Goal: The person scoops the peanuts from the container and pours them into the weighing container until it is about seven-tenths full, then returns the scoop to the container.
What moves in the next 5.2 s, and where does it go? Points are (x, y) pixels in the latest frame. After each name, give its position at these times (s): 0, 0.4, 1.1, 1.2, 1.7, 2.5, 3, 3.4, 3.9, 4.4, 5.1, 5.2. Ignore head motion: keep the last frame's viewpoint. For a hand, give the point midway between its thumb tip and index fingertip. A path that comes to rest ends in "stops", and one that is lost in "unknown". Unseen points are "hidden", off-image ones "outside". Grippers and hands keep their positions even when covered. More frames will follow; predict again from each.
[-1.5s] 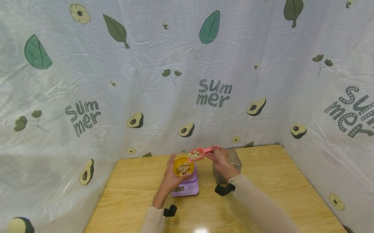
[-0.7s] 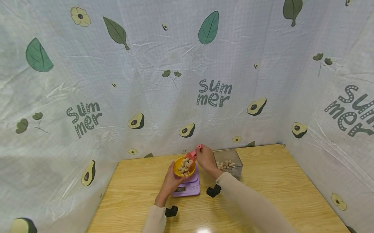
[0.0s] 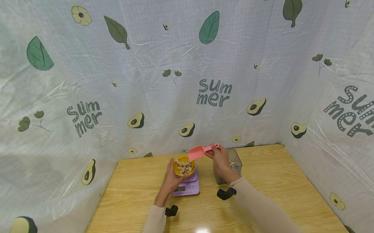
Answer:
pink plastic scoop: (199, 152) (212, 147) (233, 153) (233, 154) (231, 157) (226, 159) (224, 158) (222, 159) (226, 158) (225, 157) (227, 161) (228, 160)
left hand: (178, 166) (185, 157) (213, 159) (214, 159) (216, 160) stops
right hand: (208, 145) (223, 141) (240, 145) (239, 147) (232, 149) (227, 152) (225, 152) (223, 151) (231, 149) (232, 148) (233, 152) (235, 152)

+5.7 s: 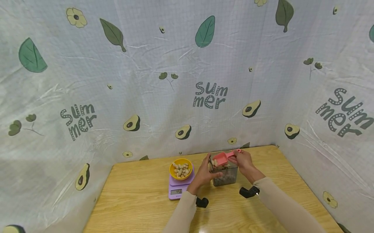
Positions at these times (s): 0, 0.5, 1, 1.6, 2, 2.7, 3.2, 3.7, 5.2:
pink plastic scoop: (223, 159) (224, 156) (226, 155) (210, 152) (200, 155) (195, 154) (215, 151) (227, 156) (223, 162)
left hand: (213, 162) (213, 162) (211, 160) (189, 158) (175, 163) (173, 169) (181, 161) (208, 162) (214, 162)
right hand: (232, 151) (236, 151) (237, 150) (221, 147) (209, 149) (200, 146) (225, 146) (233, 147) (223, 154)

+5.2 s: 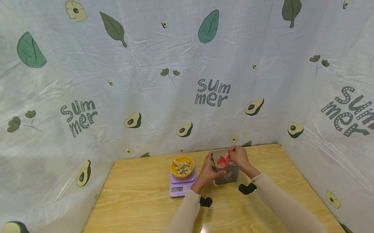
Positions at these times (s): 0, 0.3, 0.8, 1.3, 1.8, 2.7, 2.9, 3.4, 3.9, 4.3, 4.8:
pink plastic scoop: (224, 161) (224, 161) (223, 158) (226, 155) (230, 151) (210, 151) (205, 152) (195, 155) (189, 157) (191, 152) (202, 148)
right hand: (225, 153) (228, 152) (230, 149) (239, 149) (241, 146) (222, 145) (216, 147) (204, 149) (191, 150) (193, 146) (213, 143)

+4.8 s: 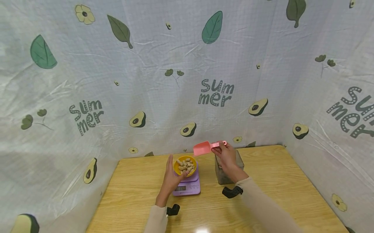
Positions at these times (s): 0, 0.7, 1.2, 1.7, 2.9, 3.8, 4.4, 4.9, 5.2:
pink plastic scoop: (205, 148) (231, 151) (233, 156) (228, 161) (228, 157) (228, 162) (227, 158) (229, 155) (230, 152)
left hand: (177, 163) (200, 156) (218, 162) (219, 161) (219, 161) (220, 161) (219, 161) (219, 161) (216, 159)
right hand: (216, 143) (240, 144) (234, 149) (227, 154) (236, 150) (232, 153) (236, 151) (240, 151) (241, 148)

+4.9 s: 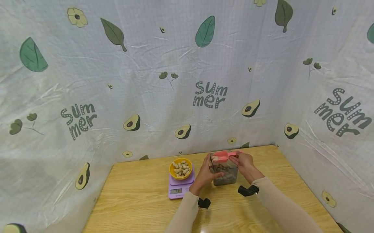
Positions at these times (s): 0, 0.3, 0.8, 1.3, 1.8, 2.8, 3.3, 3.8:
pink plastic scoop: (223, 156) (225, 152) (212, 149) (199, 151) (191, 157) (206, 150) (229, 151) (228, 161)
left hand: (214, 162) (211, 160) (196, 157) (176, 163) (173, 169) (172, 169) (176, 167) (182, 169)
right hand: (234, 151) (235, 148) (223, 143) (208, 146) (198, 150) (215, 143) (239, 143) (233, 150)

